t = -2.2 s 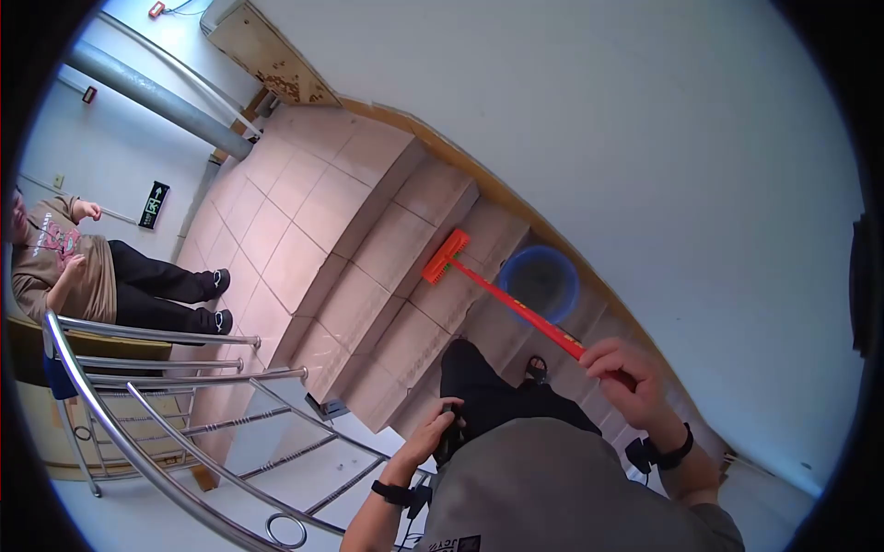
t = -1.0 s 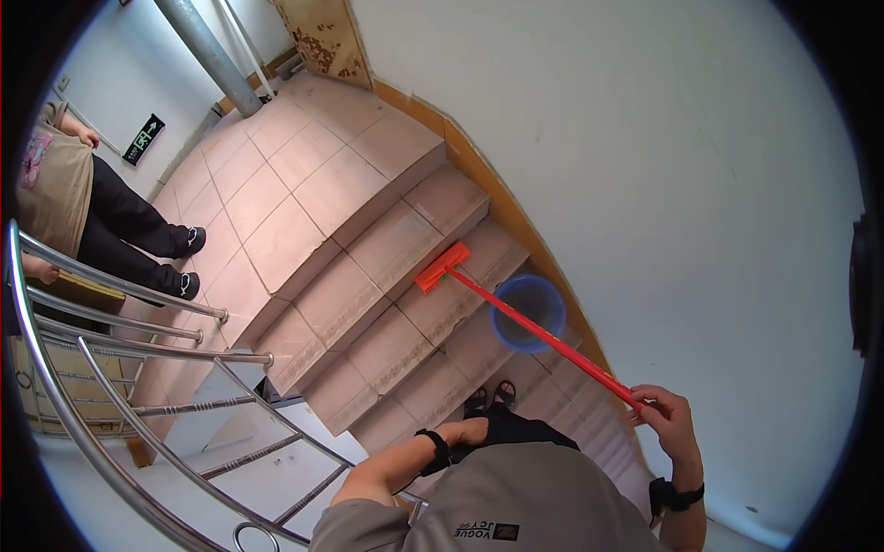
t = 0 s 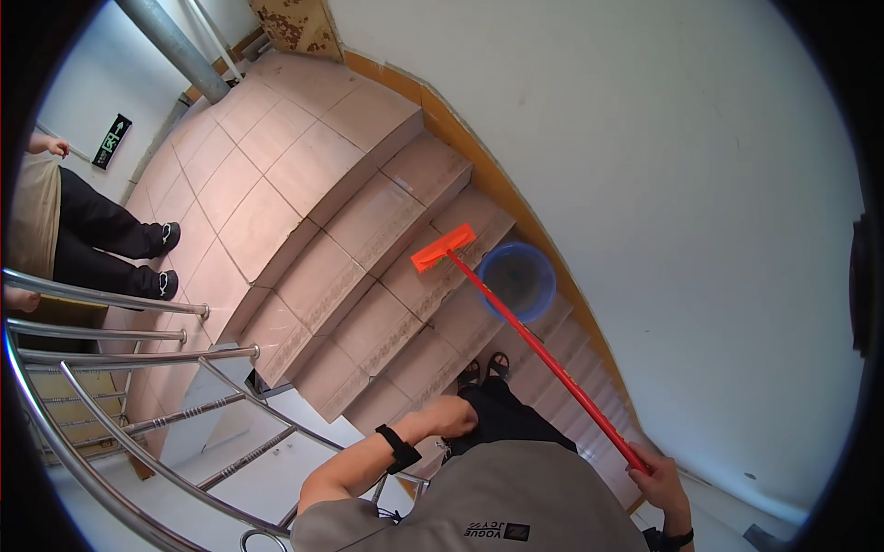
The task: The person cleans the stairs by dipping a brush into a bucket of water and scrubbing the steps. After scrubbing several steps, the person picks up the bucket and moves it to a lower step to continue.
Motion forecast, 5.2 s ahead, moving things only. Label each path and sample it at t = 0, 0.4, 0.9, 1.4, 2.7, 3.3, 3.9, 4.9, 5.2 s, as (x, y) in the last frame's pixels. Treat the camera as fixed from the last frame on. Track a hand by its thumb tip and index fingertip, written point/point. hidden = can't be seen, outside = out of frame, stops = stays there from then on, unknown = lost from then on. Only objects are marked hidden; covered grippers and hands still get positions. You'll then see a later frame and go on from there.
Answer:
red long-handled scrub brush: (511, 319) (490, 321) (514, 305) (543, 293) (536, 265) (569, 290) (543, 260) (543, 268) (574, 278)
left hand: (467, 425)/(473, 419) (511, 318)/(499, 323) (522, 310)/(516, 313) (547, 298)/(540, 302) (537, 269)/(529, 275) (575, 299)/(567, 301) (543, 266)/(538, 271) (539, 273)/(531, 276) (549, 285)/(541, 287)
right hand: (629, 472)/(631, 445) (619, 453)/(617, 424) (643, 411)/(638, 387) (664, 397)/(658, 375) (656, 371)/(649, 348) (685, 398)/(680, 379) (659, 367)/(653, 342) (666, 373)/(658, 346) (673, 383)/(667, 358)

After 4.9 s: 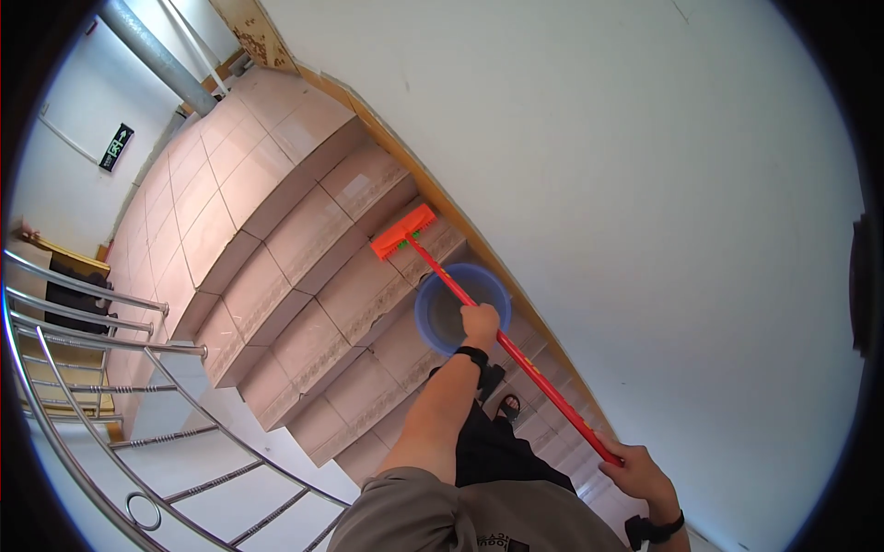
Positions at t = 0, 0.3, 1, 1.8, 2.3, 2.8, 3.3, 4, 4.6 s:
red long-handled scrub brush: (466, 299) (513, 316) (486, 322) (485, 358) (427, 331) (454, 330) (477, 347) (474, 312) (496, 301)
left hand: (484, 306)/(477, 308) (500, 322)/(492, 323) (506, 331)/(498, 333) (500, 366)/(497, 366) (445, 338)/(442, 340) (472, 341)/(455, 336) (482, 347)/(486, 349) (479, 322)/(472, 320) (506, 312)/(487, 311)
right hand: (603, 468)/(600, 428) (614, 482)/(614, 446) (614, 496)/(614, 460) (618, 524)/(615, 493) (580, 495)/(567, 459) (597, 508)/(588, 475) (665, 509)/(651, 510) (645, 486)/(640, 497) (683, 462)/(672, 479)

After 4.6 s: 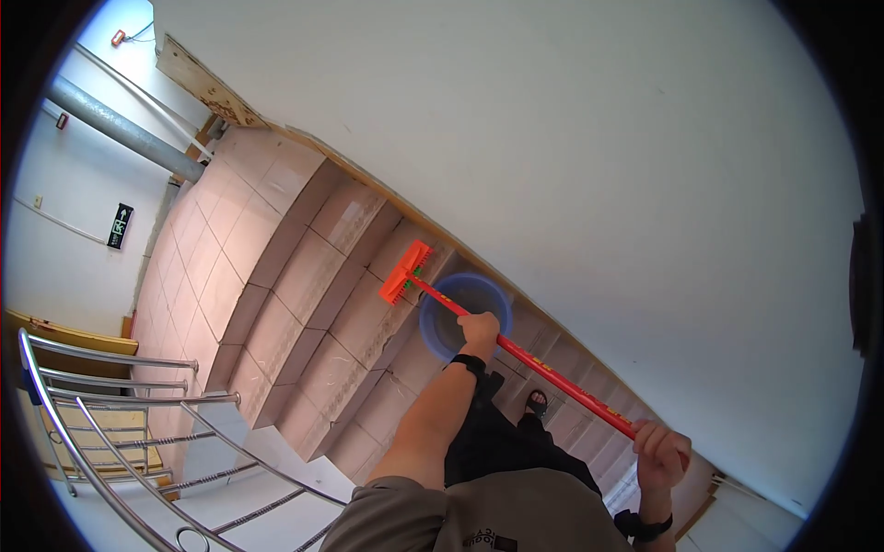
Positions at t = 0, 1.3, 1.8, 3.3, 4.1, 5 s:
red long-handled scrub brush: (459, 310) (420, 299) (465, 318) (411, 300) (483, 336) (465, 350)
left hand: (487, 316)/(471, 318) (448, 303)/(438, 302) (487, 325)/(477, 325) (439, 303)/(429, 304) (528, 364)/(524, 361) (511, 376)/(503, 376)
right hand: (666, 442)/(659, 460) (643, 439)/(639, 456) (653, 464)/(650, 485) (597, 441)/(598, 458) (684, 465)/(677, 486) (654, 486)/(649, 501)

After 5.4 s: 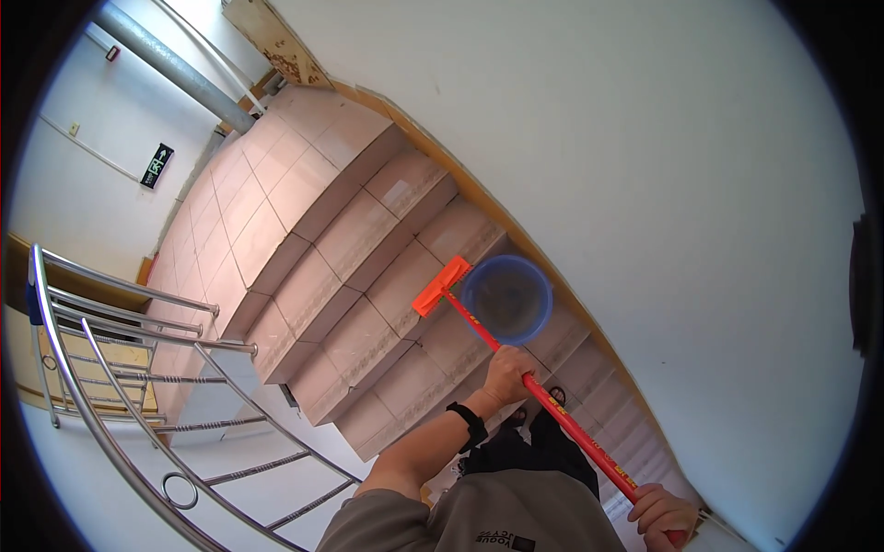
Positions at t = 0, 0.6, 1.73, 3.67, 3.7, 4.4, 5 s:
red long-handled scrub brush: (492, 342) (450, 336) (435, 377) (438, 343) (434, 339) (441, 371) (452, 363)
left hand: (535, 378)/(525, 377) (501, 368)/(495, 367) (500, 408)/(493, 408) (483, 368)/(473, 371) (479, 364)/(469, 366) (500, 398)/(490, 402) (496, 376)/(491, 378)
right hand: (642, 536)/(651, 538) (584, 524)/(585, 535) outside (558, 530)/(557, 539) (553, 523)/(553, 532) outside (583, 533)/(585, 540)

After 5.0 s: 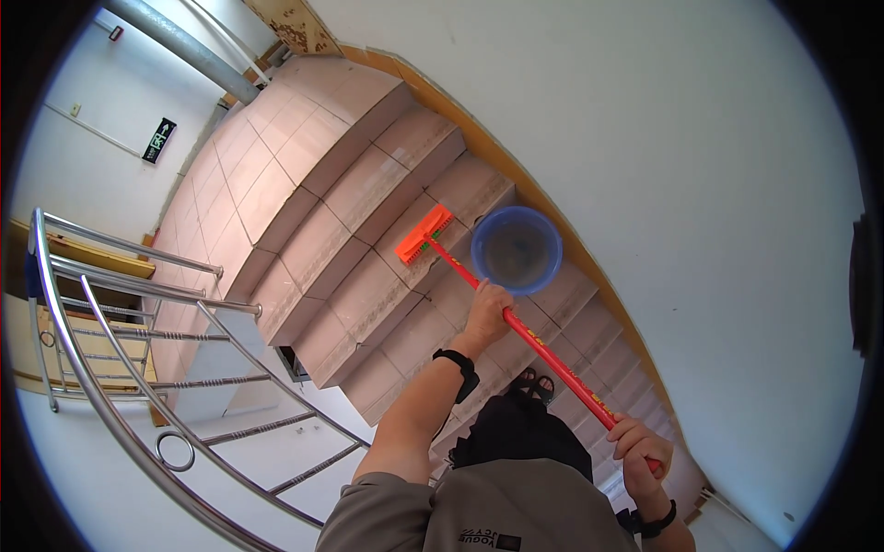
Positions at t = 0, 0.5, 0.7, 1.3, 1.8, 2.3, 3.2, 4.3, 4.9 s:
red long-handled scrub brush: (474, 283) (487, 313) (479, 312) (451, 307) (433, 296) (451, 340) (454, 333) (456, 327) (440, 300)
left hand: (513, 310)/(508, 311) (520, 346)/(523, 336) (488, 318)/(478, 310) (469, 310)/(468, 318) (449, 298)/(447, 305) (472, 343)/(470, 350) (475, 336)/(473, 343) (478, 329)/(475, 335) (463, 300)/(460, 308)
right hand: (627, 455)/(629, 464) (627, 460)/(615, 442) (619, 469)/(606, 462) (592, 475)/(599, 486) (569, 469)/(575, 476) (604, 505)/(608, 506) (606, 502)/(606, 506) (601, 498)/(605, 503) (575, 469)/(578, 473)

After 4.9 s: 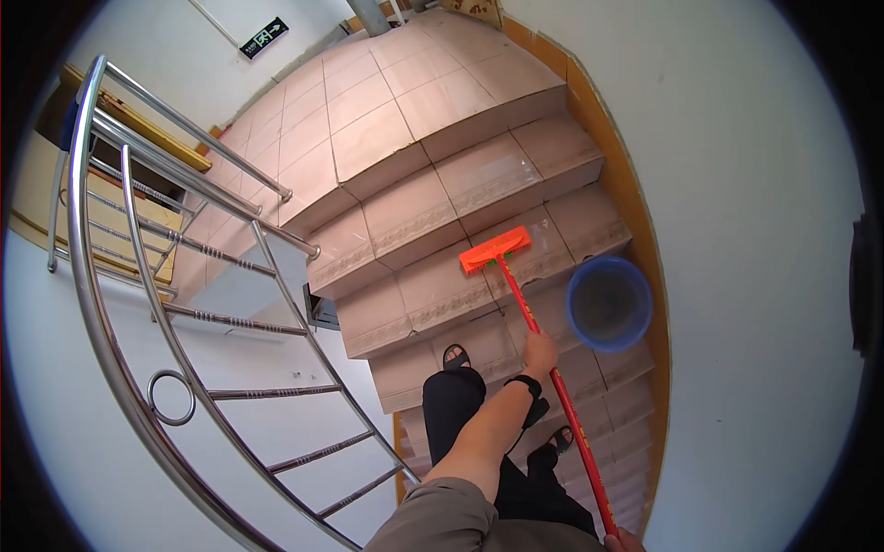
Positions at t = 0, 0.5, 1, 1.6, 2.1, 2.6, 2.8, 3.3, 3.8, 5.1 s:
red long-handled scrub brush: (533, 326) (542, 360) (540, 366) (539, 347) (532, 356) (537, 367) (542, 378) (514, 317) (560, 362) (580, 323)
left hand: (544, 330)/(535, 335) (553, 363)/(545, 367) (552, 371)/(544, 377) (546, 350)/(538, 354) (541, 359)/(532, 364) (548, 372)/(539, 376) (554, 386)/(546, 390) (524, 321)/(515, 324) (571, 370)/(563, 374) (589, 329)/(579, 333)
right hand: (607, 536)/(601, 538) outside outside outside outside outside outside (589, 528)/(590, 531) outside (629, 540)/(627, 548)

